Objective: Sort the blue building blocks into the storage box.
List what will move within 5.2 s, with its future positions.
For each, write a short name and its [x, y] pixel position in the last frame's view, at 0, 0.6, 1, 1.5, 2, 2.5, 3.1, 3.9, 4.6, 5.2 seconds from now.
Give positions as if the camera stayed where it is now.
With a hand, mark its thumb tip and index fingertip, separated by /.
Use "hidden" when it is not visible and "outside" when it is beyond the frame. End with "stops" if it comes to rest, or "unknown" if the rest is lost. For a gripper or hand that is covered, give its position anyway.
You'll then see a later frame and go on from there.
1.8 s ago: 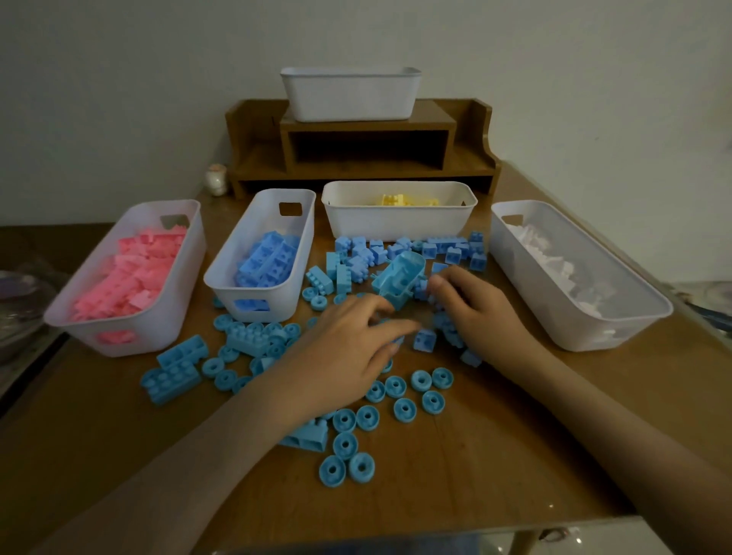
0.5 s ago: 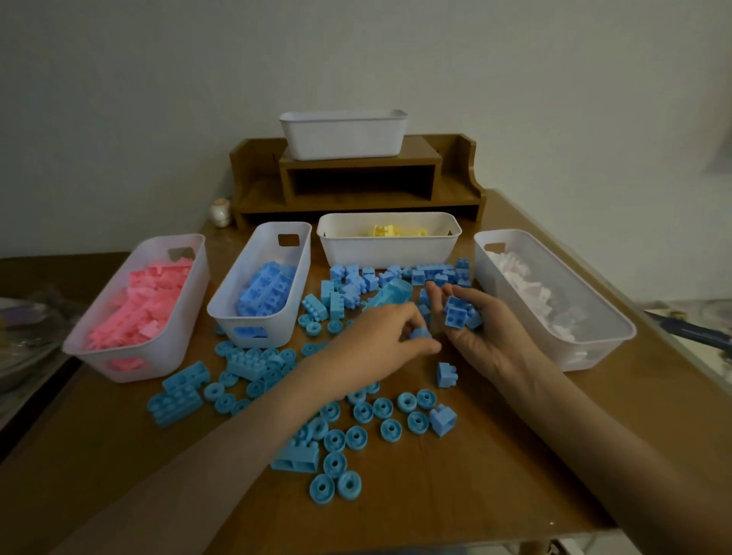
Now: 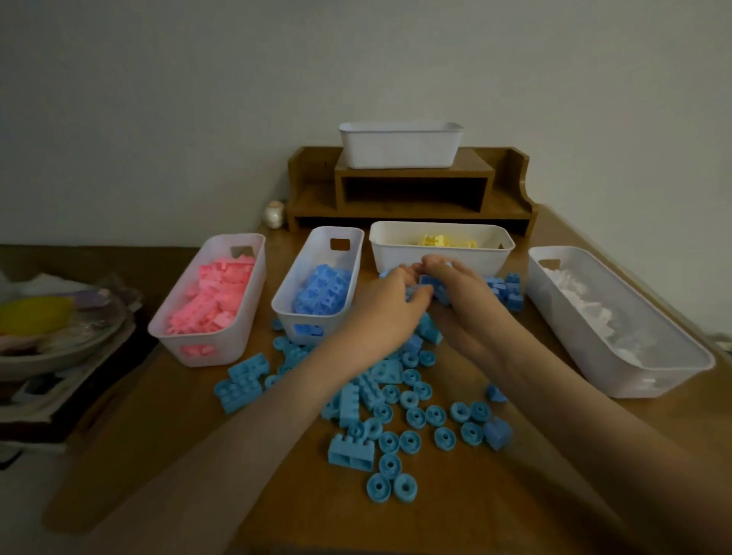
handful of blue blocks: [432, 286] [316, 265] hidden hidden hidden hidden hidden hidden hidden hidden
handful of blue blocks: hidden hidden hidden hidden [487, 395] [473, 378] [480, 334] [358, 230] hidden hidden
left hand: [431, 281]/[425, 294] [325, 294]/[313, 272] [316, 263]/[321, 244] [431, 348]/[434, 321] [435, 337]/[416, 331] [423, 322]/[428, 311] [415, 328]/[417, 301] [312, 263]/[306, 248] [342, 259]/[336, 250] [411, 293]/[411, 277]
right hand: [424, 261]/[412, 260] [320, 268]/[321, 263] [355, 268]/[346, 248] [474, 365]/[450, 303] [480, 388]/[457, 373] [457, 388]/[453, 382] [461, 334]/[464, 312] [330, 217]/[334, 226] [378, 262]/[368, 246] [471, 310]/[464, 281]

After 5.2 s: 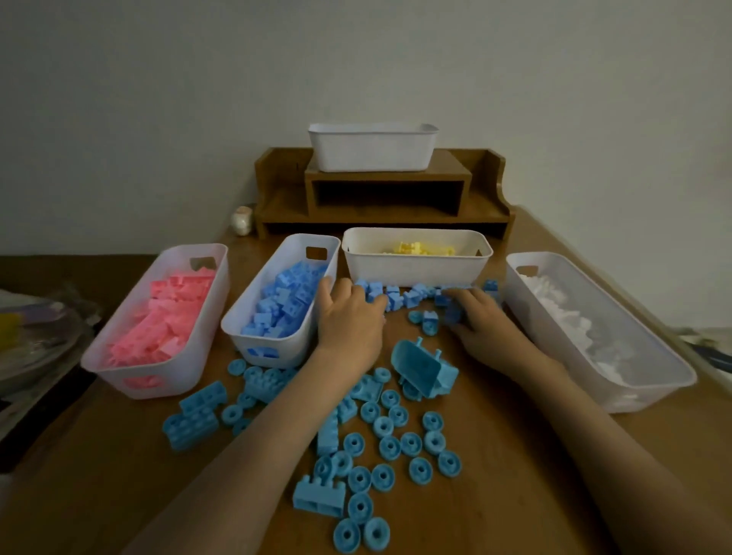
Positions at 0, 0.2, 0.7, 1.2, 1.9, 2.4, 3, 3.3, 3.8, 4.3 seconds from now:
handful of blue blocks: [451, 311] [435, 322] [428, 331] [372, 277] [301, 278] [301, 277] hidden hidden hidden hidden
left hand: [384, 305]/[385, 287] [387, 312]/[388, 287] [393, 300]/[384, 289] [318, 253]/[299, 246] [289, 257]/[267, 266] [277, 261]/[261, 272] [296, 262]/[294, 245] [349, 302]/[355, 284] [378, 317]/[387, 307] [380, 321]/[392, 299]
right hand: [448, 321]/[440, 290] [431, 329]/[418, 303] [418, 335]/[405, 317] [360, 277]/[350, 263] [282, 288]/[275, 258] [311, 280]/[285, 250] [403, 268]/[380, 254] [407, 312]/[397, 284] [401, 331]/[387, 305] [382, 339]/[382, 335]

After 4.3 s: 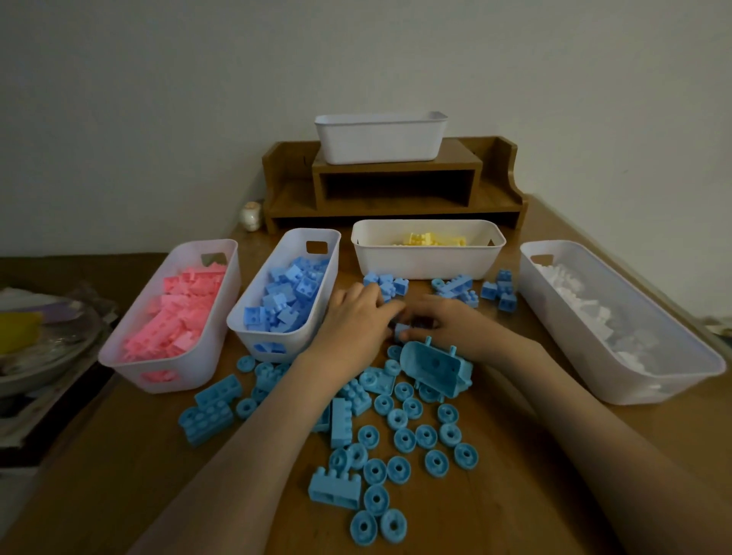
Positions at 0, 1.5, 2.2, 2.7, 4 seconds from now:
handful of blue blocks: hidden [392, 301] [386, 298] [381, 304] [377, 312]
handful of blue blocks with a long brick: [455, 289] [455, 289] [445, 294] [439, 303] [450, 300]
left hand: [391, 313]/[404, 291] [398, 283]/[420, 276] [388, 275]/[404, 277] [394, 282]/[399, 285] [389, 284]/[395, 285]
right hand: [394, 332]/[394, 327] [394, 266]/[369, 268] [437, 305]/[442, 270] [424, 303]/[431, 276] [446, 273]/[426, 286]

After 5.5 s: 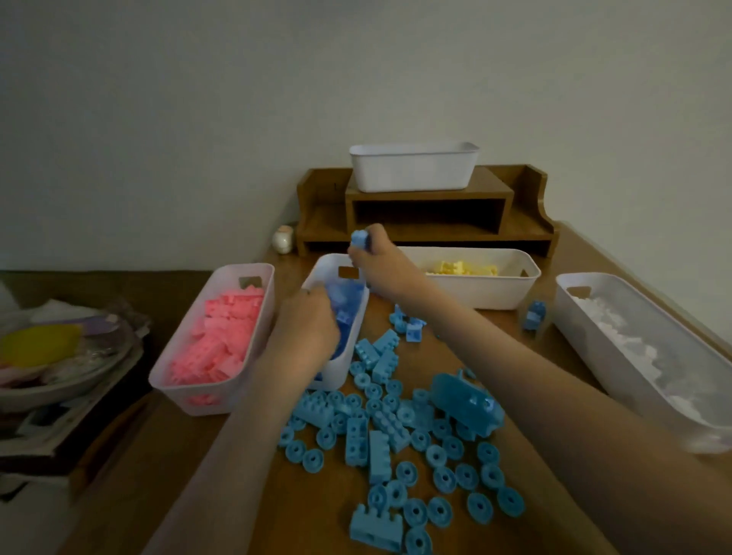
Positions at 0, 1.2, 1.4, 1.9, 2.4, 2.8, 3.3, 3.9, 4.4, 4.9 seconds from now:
handful of blue blocks: [534, 316] [534, 316] [534, 316] hidden hidden hidden hidden [456, 329] [458, 336] [474, 317]
left hand: [325, 305]/[316, 293] [405, 303]/[406, 287] [430, 307]/[436, 291] [427, 323]/[429, 300] [426, 318]/[426, 304] [437, 327]/[430, 320] [433, 319]/[427, 308] [427, 309]/[419, 306] [440, 316]/[440, 310] [434, 314]/[426, 305]
right hand: [350, 244]/[357, 245] [415, 315]/[397, 296] [439, 325]/[425, 299] [513, 322]/[525, 290] [524, 323]/[530, 297] [512, 318]/[515, 308] [467, 320]/[468, 302] [442, 332]/[446, 315] [444, 345]/[438, 320] [459, 312]/[458, 316]

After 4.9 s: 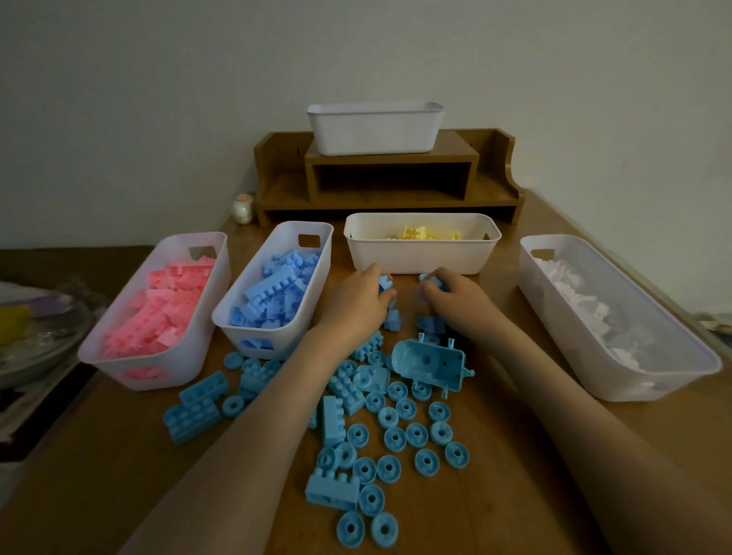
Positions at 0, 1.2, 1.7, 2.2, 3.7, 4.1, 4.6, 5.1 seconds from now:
handful of blue blocks: [385, 283] [281, 262] hidden hidden hidden hidden hidden hidden
handful of blue blocks: [432, 281] [322, 230] [277, 236] hidden hidden hidden hidden hidden
small blue block: [392, 320] [392, 320] hidden hidden [394, 331] [377, 303] [360, 282] [279, 272]
left hand: [395, 282]/[388, 273] [281, 262]/[283, 245] [277, 265]/[276, 266] [268, 272]/[266, 243] [356, 294]/[372, 276] [379, 316]/[386, 271] [294, 269]/[301, 255] [236, 283]/[265, 276]
right hand: [420, 278]/[420, 282] [309, 230]/[310, 237] [276, 238]/[287, 236] [289, 241]/[289, 205] [392, 336]/[378, 329] [385, 316]/[366, 294] [356, 290]/[342, 267] [270, 282]/[264, 269]

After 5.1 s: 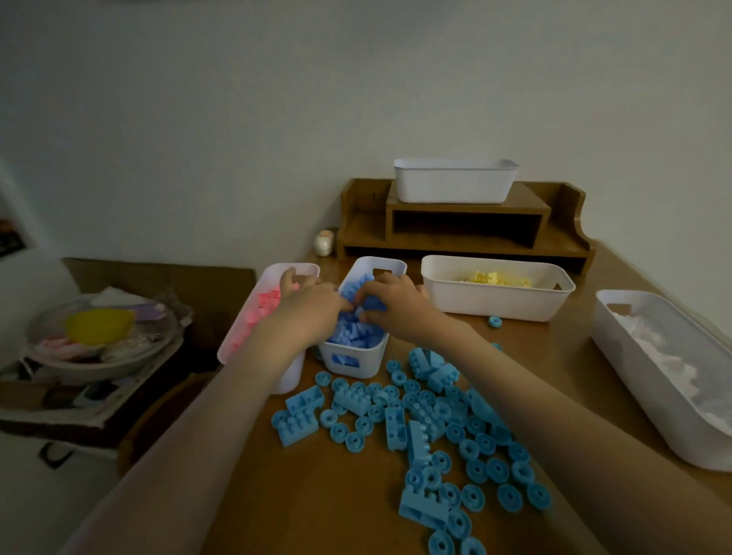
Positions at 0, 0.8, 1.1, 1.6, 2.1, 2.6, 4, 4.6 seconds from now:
empty white plastic bin: [455, 181] [455, 181] [455, 181] [455, 181] [457, 186] [521, 267] [615, 354] [630, 363]
left hand: [331, 309]/[352, 306] [355, 344]/[367, 304] [381, 335]/[388, 324] [429, 191]/[425, 193] [427, 198]/[436, 160] [515, 262]/[507, 260] [529, 336]/[554, 319] [487, 374]/[497, 375]
right hand: [360, 311]/[354, 300] [359, 360]/[346, 322] [388, 351]/[372, 326] [444, 202]/[442, 166] [473, 198]/[473, 197] [583, 280]/[613, 221] [676, 351]/[680, 349] [509, 410]/[494, 364]

